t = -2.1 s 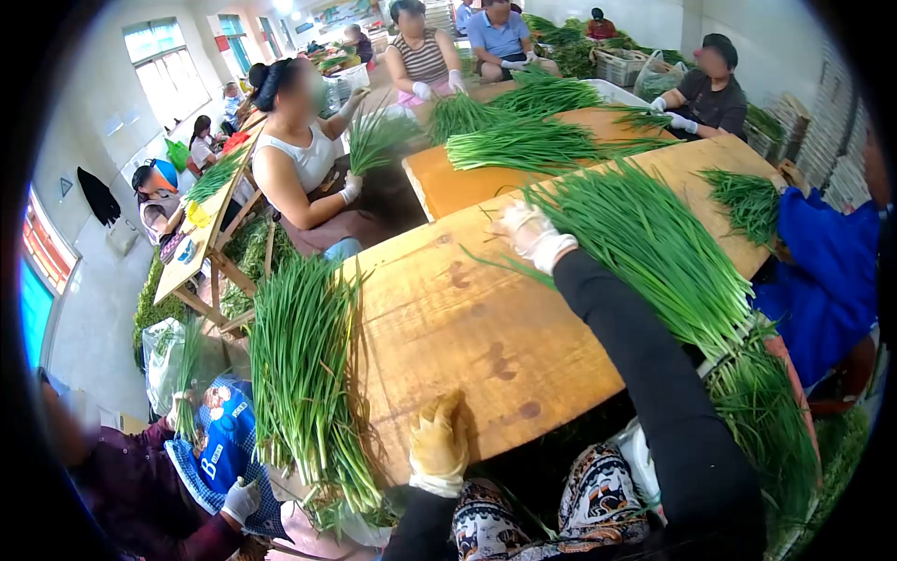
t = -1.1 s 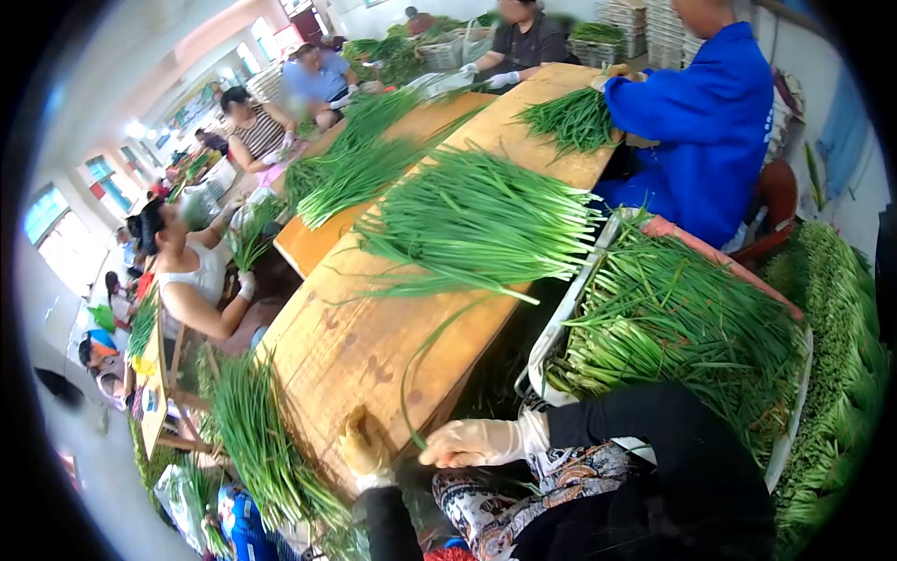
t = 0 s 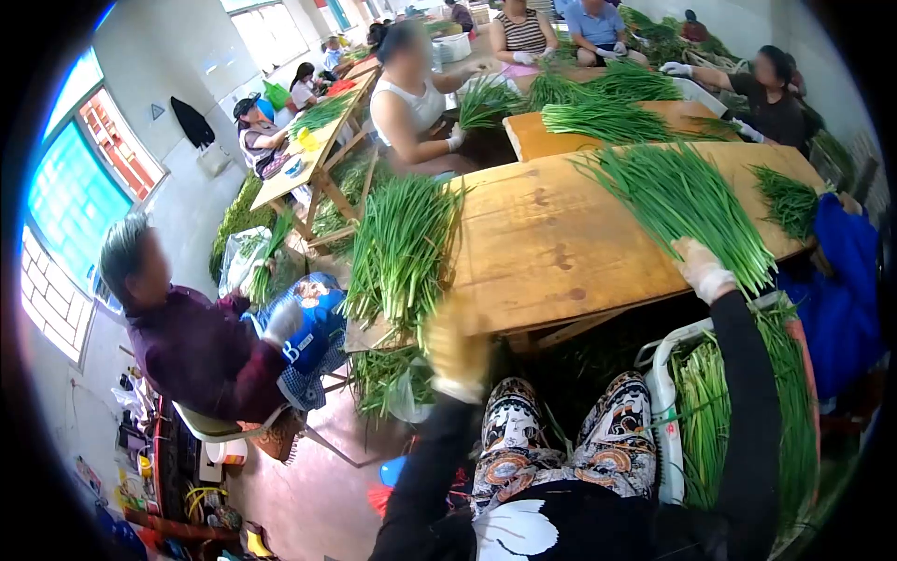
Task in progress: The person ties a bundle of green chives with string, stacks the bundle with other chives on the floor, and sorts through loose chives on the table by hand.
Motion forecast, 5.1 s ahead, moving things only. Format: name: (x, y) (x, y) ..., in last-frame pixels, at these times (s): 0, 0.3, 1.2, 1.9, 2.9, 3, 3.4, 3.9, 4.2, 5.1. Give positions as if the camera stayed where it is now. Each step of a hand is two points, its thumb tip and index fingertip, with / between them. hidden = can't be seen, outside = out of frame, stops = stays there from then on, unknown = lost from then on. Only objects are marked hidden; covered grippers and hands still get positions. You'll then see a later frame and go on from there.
bunch of green chives: hidden (413, 258) (553, 247) (598, 225) (605, 215) (607, 213) (582, 246) (560, 134) (555, 98) (542, 143)
left hand: (516, 341)/(507, 324) (425, 291)/(360, 273) (511, 296)/(502, 286) (518, 317)/(481, 289) (480, 270)/(456, 252) (470, 267)/(445, 251) (545, 225)/(548, 241) (584, 203)/(583, 193) (589, 117)/(571, 81) (554, 199)/(484, 84)
right hand: (676, 264)/(677, 242) (608, 323)/(602, 312) (605, 235)/(613, 242) (612, 271)/(633, 228) (625, 272)/(644, 224) (632, 270)/(650, 223) (619, 218)/(625, 230) (558, 242)/(553, 216) (548, 167)/(545, 131) (509, 110)/(508, 102)

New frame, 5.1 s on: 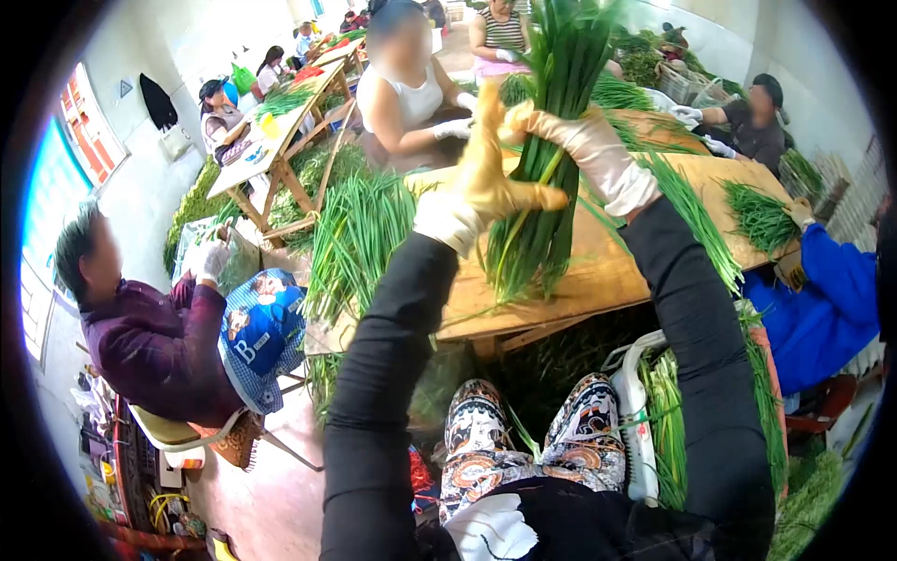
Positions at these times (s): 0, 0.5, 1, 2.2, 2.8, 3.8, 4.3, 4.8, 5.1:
bunch of green chives: (549, 147) (673, 231) (693, 313) (719, 310) (704, 285) (656, 280) (688, 251) (696, 206) (683, 134)
left hand: (550, 206)/(486, 78) (511, 343)/(514, 328) (586, 351)/(591, 345) (583, 369)/(581, 363) (520, 398)/(524, 388) (574, 346)/(578, 343) (490, 390)/(490, 395) (548, 346)/(546, 308) (568, 400)/(578, 394)
right hand: (522, 109)/(516, 100) (779, 106)/(750, 96) (800, 211)/(796, 228) (769, 208)/(752, 213) (764, 199)/(753, 198) (728, 192)/(720, 192) (762, 149)/(746, 145) (775, 88)/(762, 79) (762, 52)/(742, 50)

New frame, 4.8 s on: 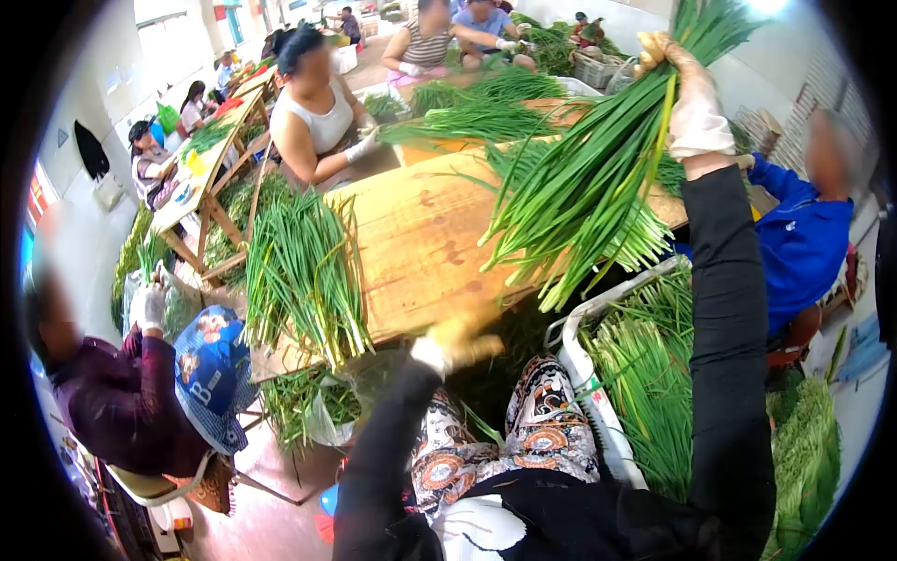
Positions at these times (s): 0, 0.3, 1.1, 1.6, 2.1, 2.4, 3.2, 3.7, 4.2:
bunch of green chives: (603, 161) (573, 91) (437, 340) (450, 368) (368, 387) (381, 381) (394, 396) (421, 390) (415, 388)
left hand: (483, 325)/(475, 289) (506, 368)/(518, 363) (444, 389)/(452, 374) (451, 446)/(456, 444) (373, 462)/(397, 433) (376, 471)/(404, 440) (390, 481)/(404, 475) (414, 480)/(420, 462) (414, 476)/(413, 445)
right hand: (670, 38)/(657, 34) (647, 4)/(625, 6) (436, 451)/(415, 445) (551, 278)/(523, 276) (540, 363)/(531, 344) (467, 349)/(448, 330) (482, 346)/(476, 344) (453, 337)/(425, 288) (492, 327)/(470, 298)

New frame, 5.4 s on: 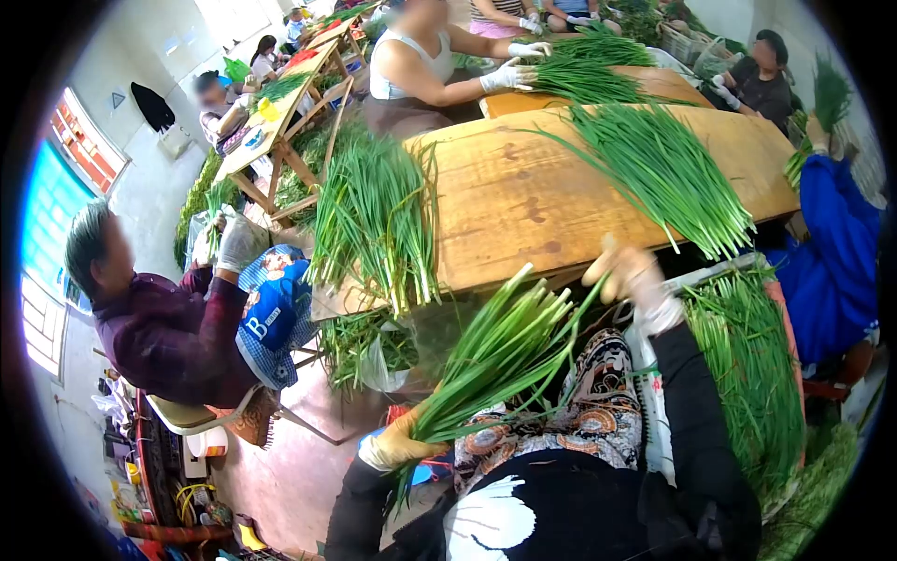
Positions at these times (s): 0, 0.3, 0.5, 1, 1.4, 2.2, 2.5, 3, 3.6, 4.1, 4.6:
bunch of green chives: (491, 362) (485, 364) (498, 360) (480, 364) (483, 365) (420, 383) (443, 372) (418, 372) (448, 371) (480, 352) (492, 357)
left hand: (445, 452)/(446, 392) (446, 450)/(442, 394) (450, 443)/(456, 390) (427, 430)/(429, 396) (406, 418)/(426, 398) (353, 427)/(359, 413) (366, 413)/(373, 402) (341, 417)/(347, 397) (365, 408)/(372, 387) (444, 423)/(447, 386) (447, 431)/(455, 399)
right hand: (592, 275)/(586, 292) (637, 243)/(608, 257) (550, 305)/(536, 281) (598, 352)/(598, 360) (560, 349)/(548, 323) (626, 372)/(614, 364) (507, 323)/(485, 298) (647, 299)/(650, 300) (528, 350)/(517, 338) (555, 281)/(544, 298) (562, 338)/(563, 351)

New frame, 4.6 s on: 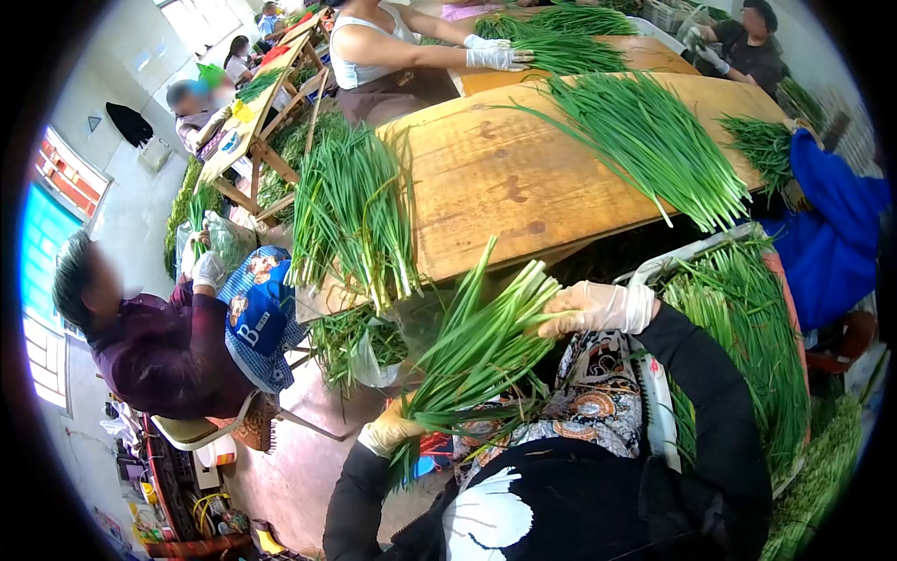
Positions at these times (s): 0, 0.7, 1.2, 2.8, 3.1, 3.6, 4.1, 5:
bunch of green chives: (476, 351) (467, 353) (469, 353) (456, 326) (460, 322) (456, 314) (458, 308) (460, 305)
left hand: (437, 428)/(443, 394) (430, 434)/(436, 404) (433, 435)/(437, 398) (434, 415)/(440, 382) (441, 414)/(445, 382) (454, 403)/(454, 376) (454, 399)/(453, 361) (450, 408)/(449, 371)
right hand: (547, 330)/(550, 341) (522, 309)/(517, 300) (517, 293)/(519, 297) (540, 272)/(527, 223) (523, 244)/(528, 240) (476, 328)/(476, 304) (533, 288)/(535, 259) (522, 231)/(526, 200)

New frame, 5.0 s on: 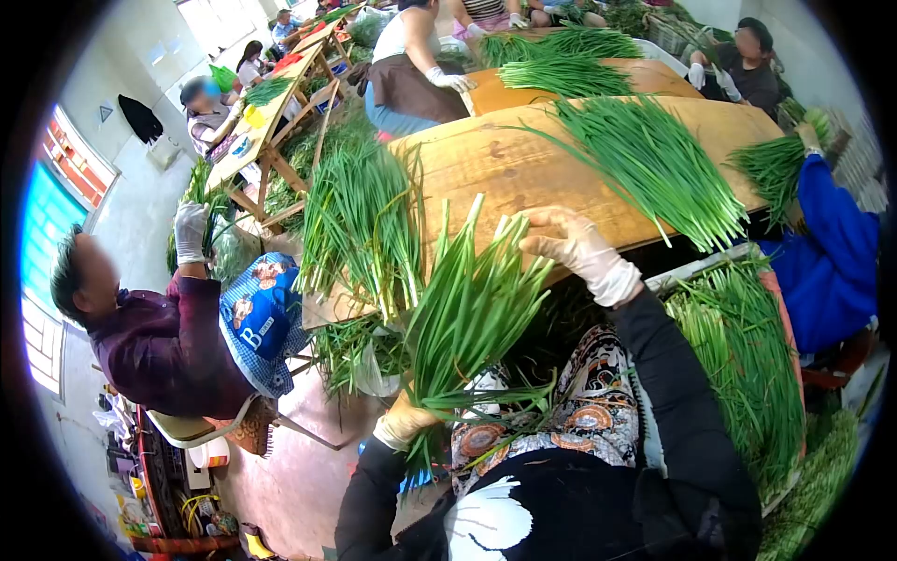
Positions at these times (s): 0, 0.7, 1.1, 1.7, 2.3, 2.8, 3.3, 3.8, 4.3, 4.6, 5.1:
bunch of green chives: (469, 316) (476, 332) (481, 341) (493, 347) (426, 350) (436, 357) (513, 371) (526, 289) (548, 185) stops
few chive stalks: hidden hidden hidden (562, 305) (668, 219) hidden hidden hidden hidden hidden hidden
left hand: (454, 415)/(454, 380) (456, 420)/(462, 386) (449, 425)/(455, 394) (457, 433)/(466, 399) (410, 439)/(416, 408) (356, 430)/(363, 378) (486, 397)/(528, 353) (530, 268)/(565, 260) (475, 127)/(484, 86) (455, 230)/(453, 218) (482, 228)/(479, 216)
right hand: (531, 247)/(536, 217) (537, 282)/(531, 263) (543, 302)/(539, 288) (565, 309)/(568, 298) (742, 192)/(738, 198) (548, 365)/(545, 361) (603, 306)/(598, 297) (604, 320)/(600, 310) (611, 314)/(610, 311) stops

